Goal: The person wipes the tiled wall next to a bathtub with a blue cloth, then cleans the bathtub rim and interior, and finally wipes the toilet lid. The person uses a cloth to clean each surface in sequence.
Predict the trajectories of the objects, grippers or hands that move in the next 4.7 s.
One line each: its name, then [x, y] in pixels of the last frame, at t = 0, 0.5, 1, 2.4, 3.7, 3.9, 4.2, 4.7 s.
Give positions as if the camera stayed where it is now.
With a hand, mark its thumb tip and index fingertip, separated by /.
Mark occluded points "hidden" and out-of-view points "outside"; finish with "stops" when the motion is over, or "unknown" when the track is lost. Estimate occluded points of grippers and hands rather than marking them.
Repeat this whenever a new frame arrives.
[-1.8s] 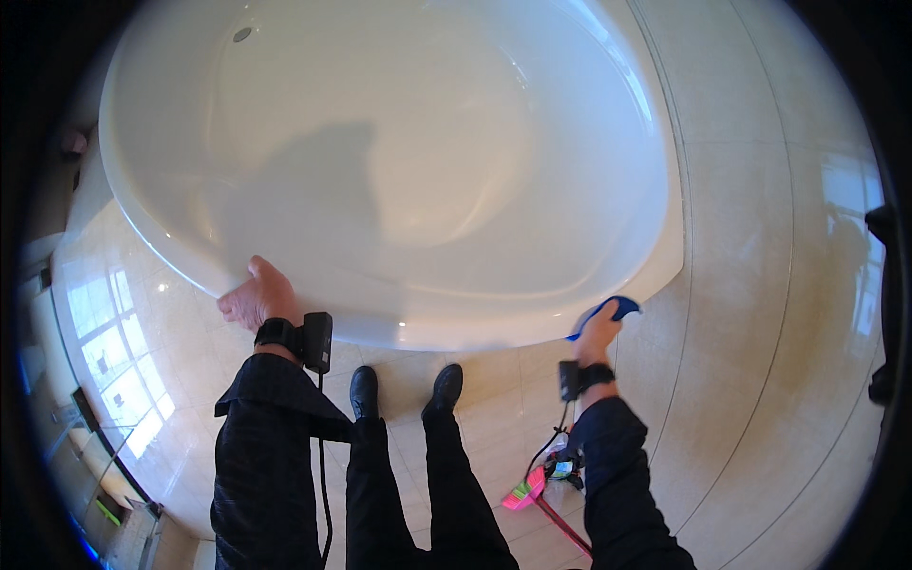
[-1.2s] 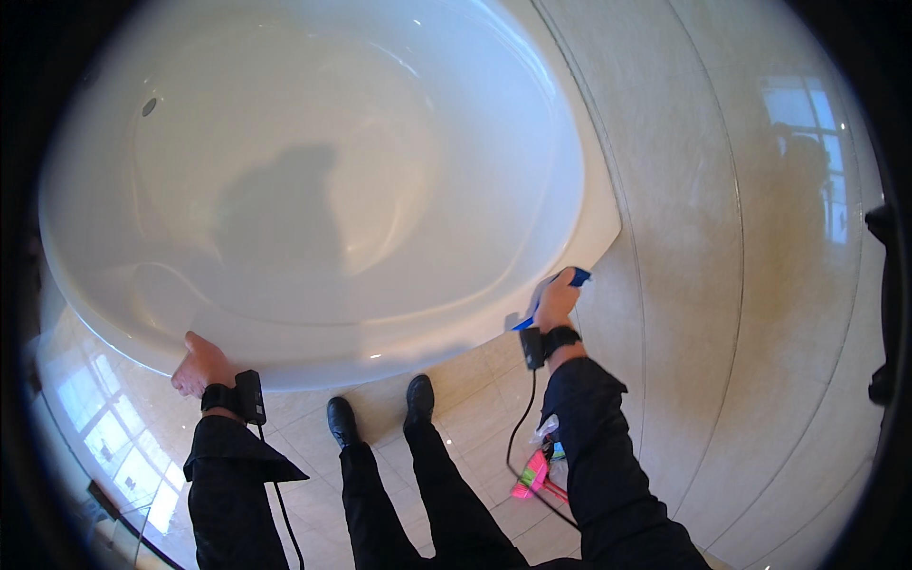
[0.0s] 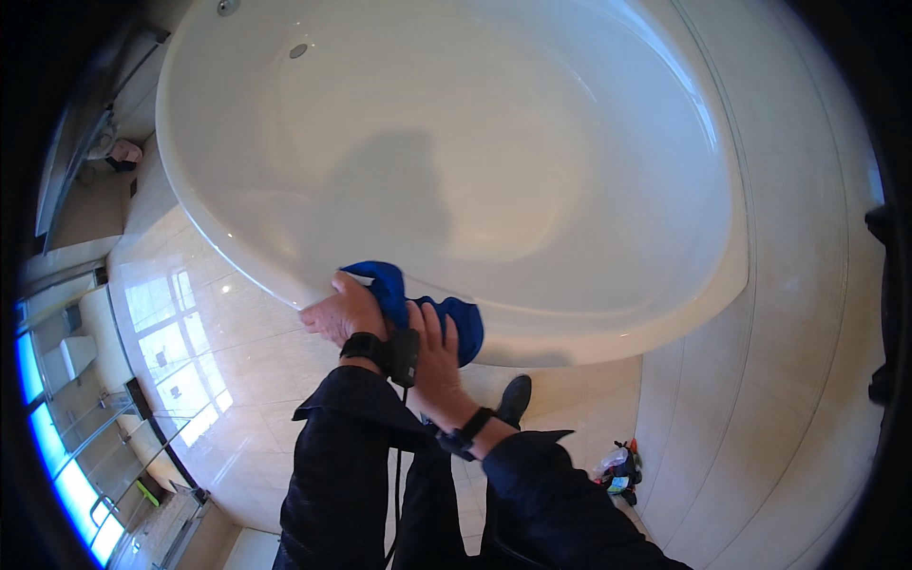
blue cloth: [413, 306] [643, 307] [626, 300] [661, 299] [677, 313] [717, 295] [687, 314] [544, 355]
left hand: [339, 278]/[318, 309] [350, 284]/[319, 315] [331, 284]/[309, 312] [543, 316]/[530, 304] [537, 312]/[519, 297] [534, 314]/[521, 299] [536, 314]/[522, 300] [544, 312]/[526, 297]
right hand: [407, 354]/[400, 325] [616, 335]/[626, 313] [609, 326]/[615, 307] [640, 303]/[656, 289] [670, 306]/[678, 314] [715, 288]/[711, 293] [683, 309]/[681, 313] [545, 348]/[535, 342]

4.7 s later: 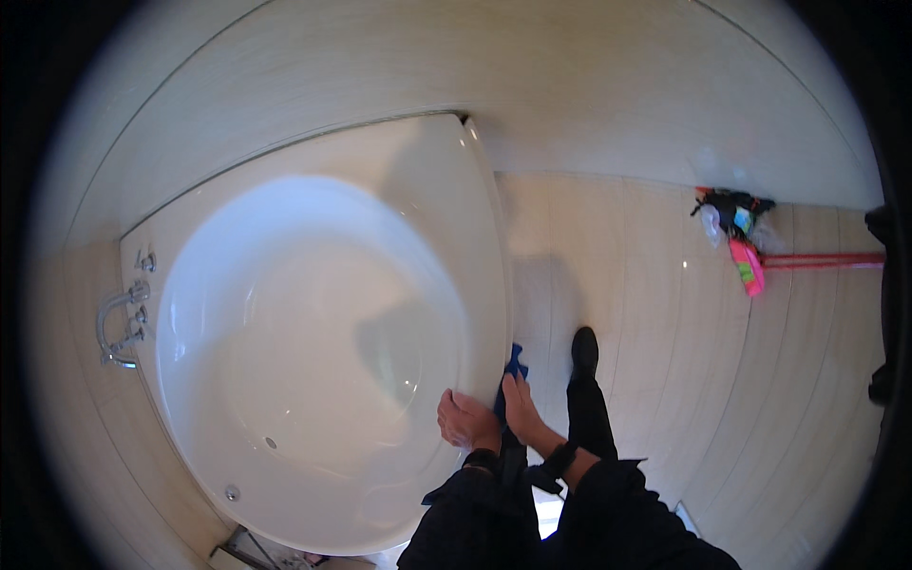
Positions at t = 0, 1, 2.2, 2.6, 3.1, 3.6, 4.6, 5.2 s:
blue cloth: [513, 369] [500, 358] [500, 278] [495, 330] [498, 260] [493, 208] [500, 214] [480, 223]
left hand: [453, 396]/[443, 394] [435, 385]/[432, 383] [478, 257]/[480, 226] [495, 284]/[490, 280] [500, 284]/[506, 284] [501, 294]/[503, 293] [505, 296]/[509, 296] [505, 302]/[510, 299]
right hand: [500, 378]/[502, 366] [468, 398]/[495, 357] [485, 302]/[488, 282] [483, 345]/[483, 325] [482, 282]/[482, 271] [492, 240]/[484, 218] [486, 225]/[486, 199] [475, 239]/[473, 232]

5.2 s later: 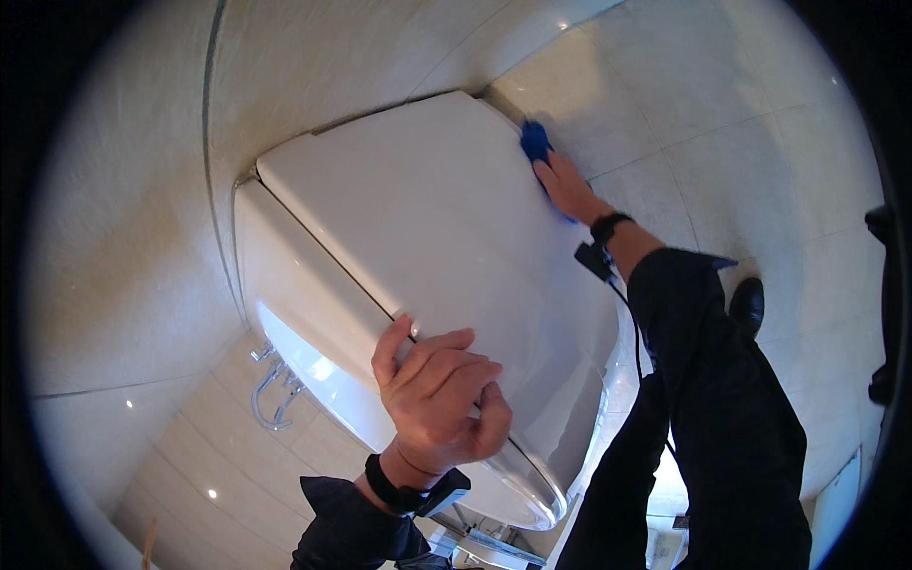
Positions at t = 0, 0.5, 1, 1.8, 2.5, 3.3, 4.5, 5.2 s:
blue cloth: [537, 147] [543, 267] [599, 286] [531, 295] [544, 369] [547, 408] [560, 450] [597, 363]
left hand: [481, 386]/[492, 376] [478, 371]/[487, 364] [471, 364]/[486, 361] [484, 353]/[486, 330] [493, 338]/[499, 319] [485, 318]/[491, 297] [483, 319]/[487, 302] [475, 319]/[480, 305]
right hand: [540, 174]/[536, 161] [536, 294]/[533, 275] [579, 304]/[580, 294] [494, 347]/[497, 301] [482, 419]/[503, 389] [475, 460]/[481, 437] [528, 479]/[547, 452] [585, 375]/[585, 364]

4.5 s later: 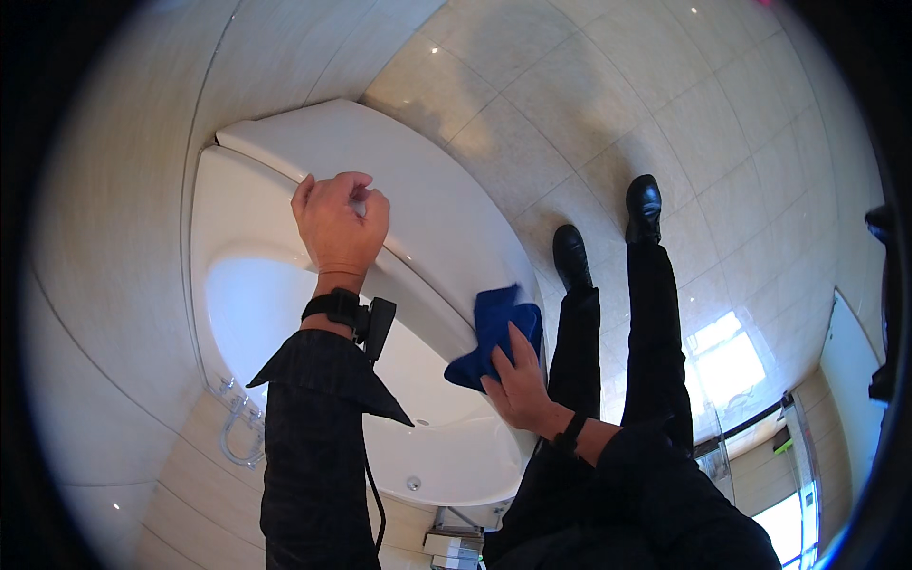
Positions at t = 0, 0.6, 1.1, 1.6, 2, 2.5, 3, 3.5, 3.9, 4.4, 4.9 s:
blue cloth: [496, 332] [514, 282] [451, 192] [496, 263] [452, 172] [529, 261] [457, 165] [537, 272] [494, 208] [505, 219] [472, 210]
left hand: [369, 193]/[370, 184] [364, 196]/[365, 187] [367, 199]/[370, 190] [364, 207]/[367, 199] [366, 206]/[370, 195] [363, 216]/[369, 206] [368, 232]/[375, 210] [364, 233]/[370, 213] [362, 224]/[369, 212] [362, 209]/[367, 200] [365, 206]/[371, 199]
right hand: [481, 377]/[484, 337] [507, 296]/[504, 288] [448, 220]/[443, 204] [493, 275]/[486, 268] [453, 194]/[444, 180] [524, 252]/[523, 254] [458, 155]/[452, 169] [528, 248]/[523, 271] [492, 196]/[485, 200] [492, 238]/[492, 224] [462, 232]/[457, 218]

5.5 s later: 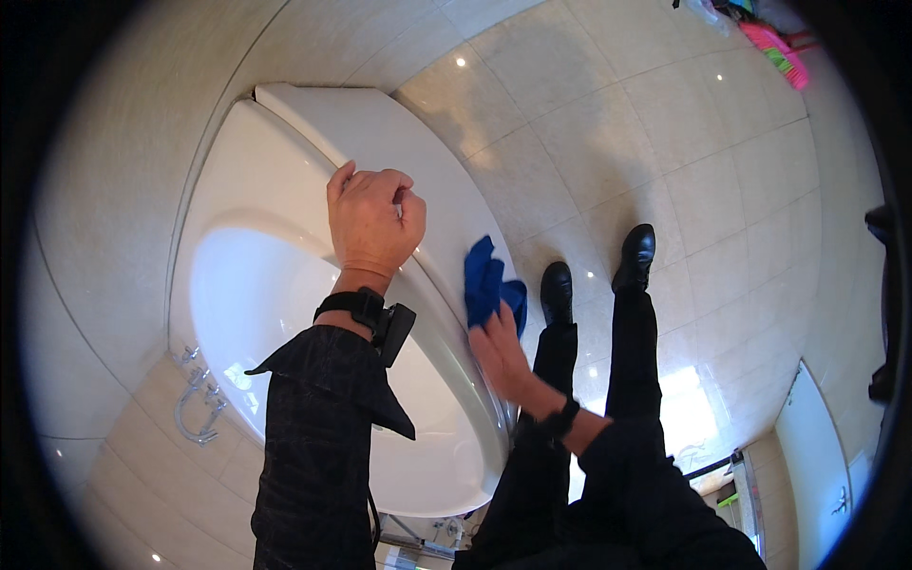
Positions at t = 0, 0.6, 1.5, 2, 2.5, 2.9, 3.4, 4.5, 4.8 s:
blue cloth: [490, 289] [466, 283] [459, 328] [476, 368] [461, 306] [484, 360] [486, 399] [504, 374] [487, 298]
left hand: [403, 192]/[410, 189] [412, 181]/[416, 179] [400, 183]/[401, 175] [403, 179]/[400, 167] [398, 169]/[393, 152] [383, 187]/[311, 158] [426, 262]/[353, 232] [449, 305]/[453, 288] [453, 316]/[461, 297]
right hand: [468, 334]/[469, 314] [440, 350]/[429, 314] [436, 400]/[430, 382] [458, 419]/[451, 405] [427, 364]/[421, 356] [451, 410]/[443, 399] [476, 422]/[482, 403] [476, 391]/[481, 361] [459, 323]/[462, 289]

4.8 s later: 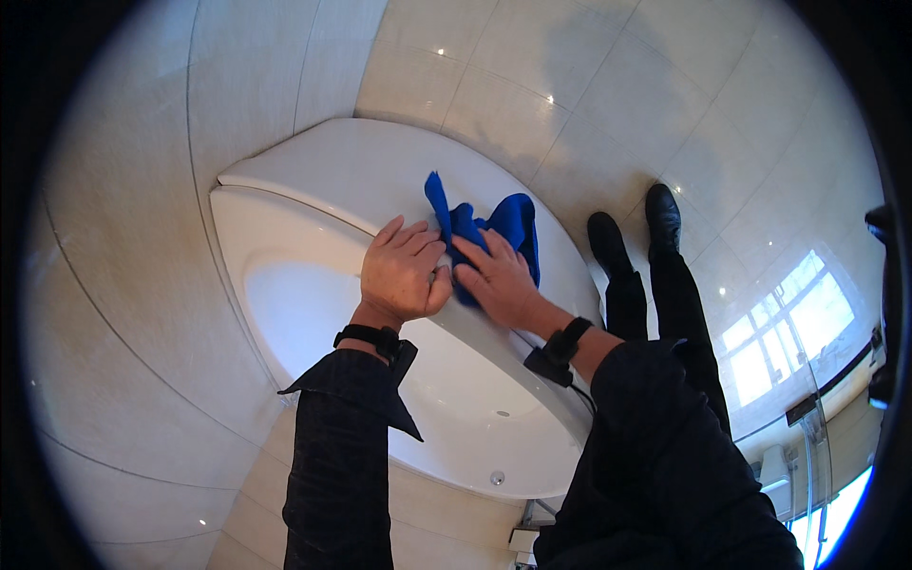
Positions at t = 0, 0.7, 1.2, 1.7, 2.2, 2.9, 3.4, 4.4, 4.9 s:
blue cloth: [484, 238] [484, 253] [556, 360] [468, 319] [532, 346] [578, 331] [494, 214] [520, 200] [584, 262]
right hand: [463, 273]/[458, 241] [451, 312]/[442, 272] [552, 418]/[531, 408] [479, 371]/[473, 357] [517, 403]/[505, 392] [560, 337]/[563, 320] [481, 246]/[476, 222] [511, 231]/[496, 220] [563, 267]/[559, 260]

